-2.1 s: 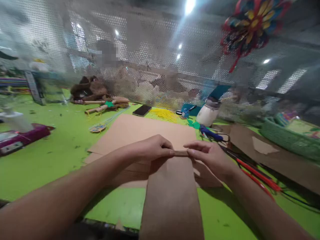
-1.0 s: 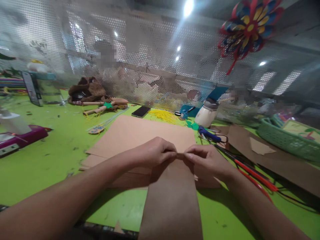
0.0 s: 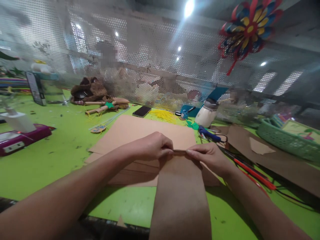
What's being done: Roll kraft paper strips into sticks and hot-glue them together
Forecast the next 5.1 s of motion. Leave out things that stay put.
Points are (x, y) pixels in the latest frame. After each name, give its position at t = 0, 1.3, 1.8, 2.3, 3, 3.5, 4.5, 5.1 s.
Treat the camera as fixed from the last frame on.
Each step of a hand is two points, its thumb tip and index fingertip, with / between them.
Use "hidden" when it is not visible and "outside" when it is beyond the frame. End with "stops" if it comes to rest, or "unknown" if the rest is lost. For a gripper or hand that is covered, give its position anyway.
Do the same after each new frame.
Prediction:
long brown kraft paper strip: (181, 191) (180, 190) (169, 192) (174, 190) (173, 186) (182, 184) (172, 194) (174, 188)
left hand: (170, 154)/(170, 158) (165, 151)/(165, 154) (173, 156)/(171, 159) (171, 152)/(166, 156) (164, 146)/(162, 150) (171, 144)/(168, 148) (179, 144)/(178, 147) (174, 148)/(173, 148)
right hand: (187, 153)/(192, 164) (186, 149)/(188, 157) (179, 154)/(178, 160) (184, 150)/(184, 158) (188, 146)/(188, 154) (203, 134)/(191, 138) (184, 154)/(181, 160) (186, 150)/(183, 145)

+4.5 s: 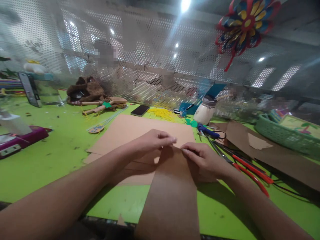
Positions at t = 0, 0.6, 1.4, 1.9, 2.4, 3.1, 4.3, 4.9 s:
long brown kraft paper strip: (171, 191) (173, 185) (174, 191) (180, 192) (177, 188) (173, 181) (169, 183) (169, 182)
left hand: (177, 142)/(176, 145) (173, 146)/(171, 146) (176, 142)/(169, 154) (179, 149)/(169, 158) (177, 148)/(170, 155) (177, 144)/(179, 146) (177, 145)/(177, 147) (174, 144)/(171, 150)
right hand: (183, 152)/(180, 158) (185, 148)/(181, 143) (184, 152)/(180, 149) (182, 151)/(177, 150) (184, 153)/(181, 149) (186, 148)/(183, 145) (185, 147)/(182, 148) (187, 145)/(184, 145)

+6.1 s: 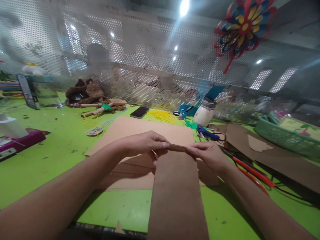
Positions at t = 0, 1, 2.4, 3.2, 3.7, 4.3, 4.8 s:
long brown kraft paper strip: (177, 189) (172, 182) (169, 179) (157, 181) (152, 183) (159, 187) (157, 187)
left hand: (174, 147)/(171, 157) (169, 145)/(169, 139) (174, 142)/(173, 142) (170, 140)/(171, 139) (168, 140)/(168, 142) (168, 148)/(158, 154) (168, 148)/(166, 153)
right hand: (187, 150)/(186, 154) (188, 145)/(186, 148) (189, 146)/(185, 148) (187, 147)/(184, 151) (185, 148)/(179, 146) (184, 152)/(177, 151) (182, 152)/(177, 154)

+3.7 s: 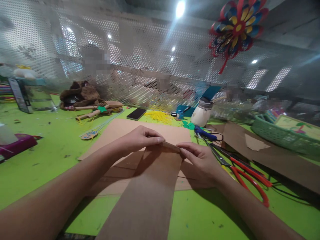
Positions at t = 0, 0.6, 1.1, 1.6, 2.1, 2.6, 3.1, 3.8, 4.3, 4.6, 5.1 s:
long brown kraft paper strip: (149, 187) (155, 192) (154, 191) (156, 194) (157, 194) (165, 196) (157, 195) (171, 202) (152, 192) (166, 199) (165, 194)
left hand: (164, 142)/(164, 145) (164, 151)/(154, 157) (164, 151)/(162, 156) (166, 154)/(165, 160) (159, 155)/(159, 158) (163, 156)/(162, 160) (160, 153)/(159, 155) (171, 162)/(175, 162) (170, 147)/(174, 155) (173, 158)/(172, 162) (167, 153)/(167, 155)
right hand: (182, 151)/(176, 149) (180, 154)/(174, 154) (179, 154)/(174, 157) (176, 159)/(179, 167) (176, 161)/(177, 168) (175, 159)/(177, 167) (177, 156)/(179, 164) (185, 168)/(173, 160) (180, 158)/(175, 159) (175, 161)/(170, 164) (179, 157)/(175, 150)

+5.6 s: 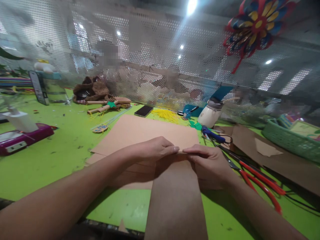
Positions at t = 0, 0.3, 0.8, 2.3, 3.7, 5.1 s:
long brown kraft paper strip: (177, 193) (184, 194) (179, 192) (174, 183) (177, 187) (183, 185)
left hand: (183, 149)/(169, 160) (183, 154)/(173, 162) (182, 155)/(172, 162) (177, 150)/(185, 153) (182, 152)/(186, 153) (167, 146)/(169, 149)
right hand: (187, 156)/(184, 154) (187, 155)/(184, 156) (189, 162)/(183, 147) (196, 155)/(192, 150) (191, 154)/(187, 153) (192, 150)/(189, 153)

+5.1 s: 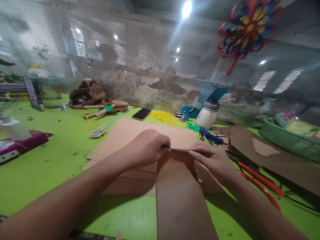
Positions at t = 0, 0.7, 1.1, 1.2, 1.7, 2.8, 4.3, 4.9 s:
long brown kraft paper strip: (182, 191) (176, 197) (173, 201) (170, 201) (168, 202) (189, 213) (172, 196) (176, 201)
left hand: (165, 150)/(167, 153) (163, 153)/(165, 158) (173, 158)/(174, 160) (172, 158)/(174, 160) (166, 159)/(168, 160) (189, 179)/(193, 176) (172, 153)/(174, 152) (179, 152)/(176, 160)
right hand: (190, 154)/(187, 157) (187, 157)/(184, 160) (181, 159)/(181, 165) (180, 160)/(180, 165) (184, 161)/(186, 166) (189, 174)/(181, 172) (186, 157)/(181, 151) (182, 161)/(179, 158)

